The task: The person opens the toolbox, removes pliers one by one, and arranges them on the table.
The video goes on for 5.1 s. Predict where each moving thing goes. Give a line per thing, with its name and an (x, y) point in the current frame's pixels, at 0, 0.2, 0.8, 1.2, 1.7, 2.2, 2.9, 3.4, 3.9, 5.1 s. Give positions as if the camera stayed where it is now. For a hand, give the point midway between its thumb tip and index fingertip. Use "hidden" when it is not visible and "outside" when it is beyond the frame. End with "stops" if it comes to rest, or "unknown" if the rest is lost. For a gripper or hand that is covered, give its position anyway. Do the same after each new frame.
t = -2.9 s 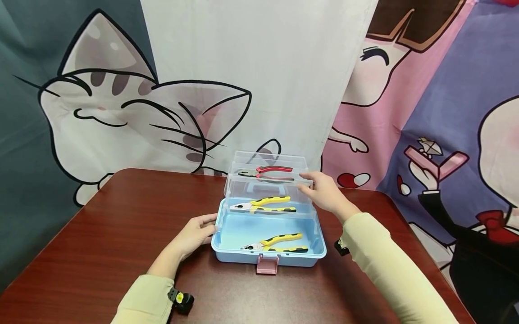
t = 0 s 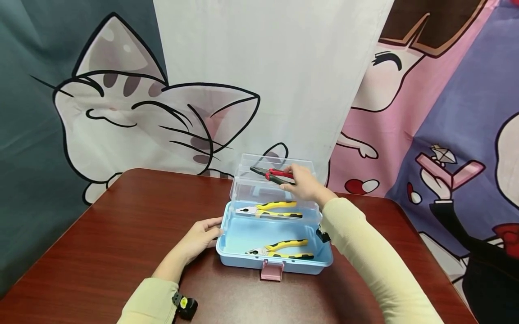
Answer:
red and black pliers: (273, 176) (274, 175) (277, 174) (280, 172) (286, 175) (295, 175) (306, 180) (313, 186) (318, 189) (328, 193)
right hand: (282, 179) (283, 177) (282, 182) (286, 177) (292, 181) (300, 183) (310, 188) (318, 194) (322, 196) (334, 205)

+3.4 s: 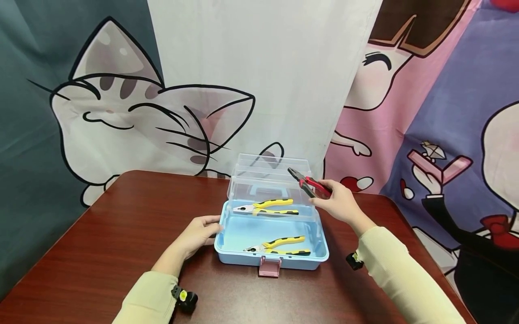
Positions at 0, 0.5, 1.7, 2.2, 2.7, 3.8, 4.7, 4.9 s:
red and black pliers: (308, 184) (313, 186) (323, 191) (328, 196) (330, 200) (332, 215) (332, 224) (332, 227)
right hand: (314, 192) (317, 193) (329, 201) (333, 206) (336, 211) (337, 226) (337, 235) (338, 237)

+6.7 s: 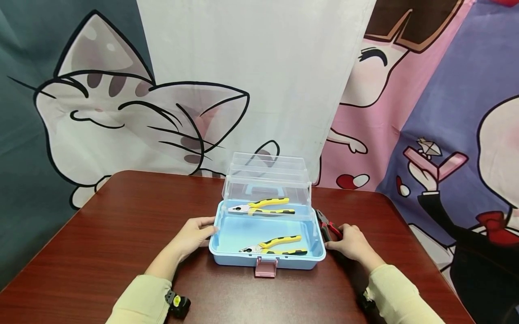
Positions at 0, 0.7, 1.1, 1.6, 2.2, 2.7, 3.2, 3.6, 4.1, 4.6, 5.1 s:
red and black pliers: (328, 227) (332, 227) (332, 226) (334, 228) (335, 229) (337, 229) (338, 230) (338, 230) (341, 241) stops
right hand: (332, 240) (335, 239) (337, 239) (337, 238) (337, 237) (339, 234) (339, 231) (337, 228) (335, 225) (331, 222) (330, 219)

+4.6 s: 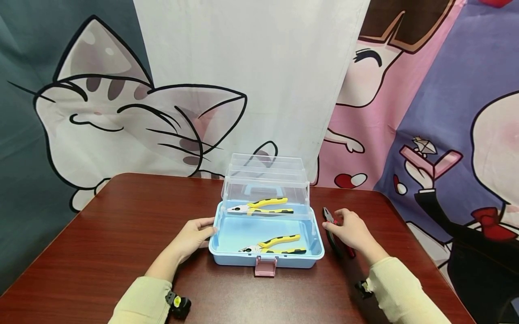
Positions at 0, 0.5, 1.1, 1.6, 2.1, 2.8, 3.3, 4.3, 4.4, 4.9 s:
right hand: (330, 221) (328, 218) (324, 214) (320, 212) (315, 211) (307, 209) (303, 208) (289, 204) (287, 204) (276, 206)

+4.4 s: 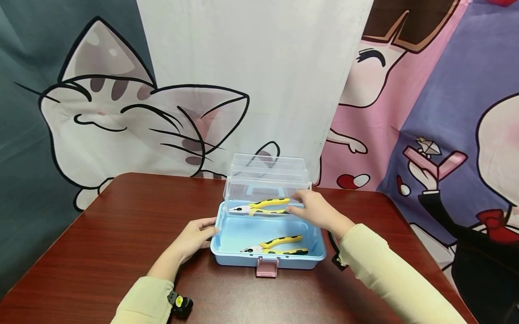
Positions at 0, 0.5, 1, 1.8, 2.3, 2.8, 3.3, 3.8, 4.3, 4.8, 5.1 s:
right hand: (289, 204) (278, 206) (271, 207) (271, 207) (271, 205) (271, 205) (273, 211) (270, 213) (272, 213) stops

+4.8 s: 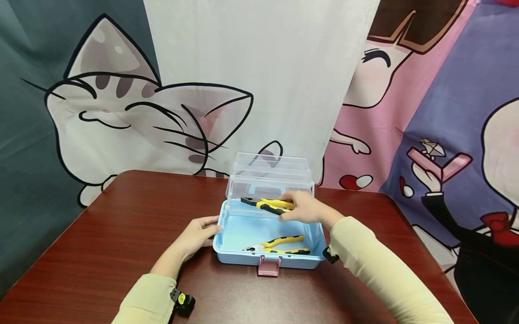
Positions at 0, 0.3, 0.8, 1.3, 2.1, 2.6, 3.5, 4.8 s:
large yellow and black pliers: (269, 206) (270, 206) (274, 207) (276, 207) (279, 209) (284, 207) (291, 207) (304, 207)
right hand: (277, 212) (278, 210) (281, 212) (284, 213) (288, 214) (292, 213) (299, 215) (312, 216)

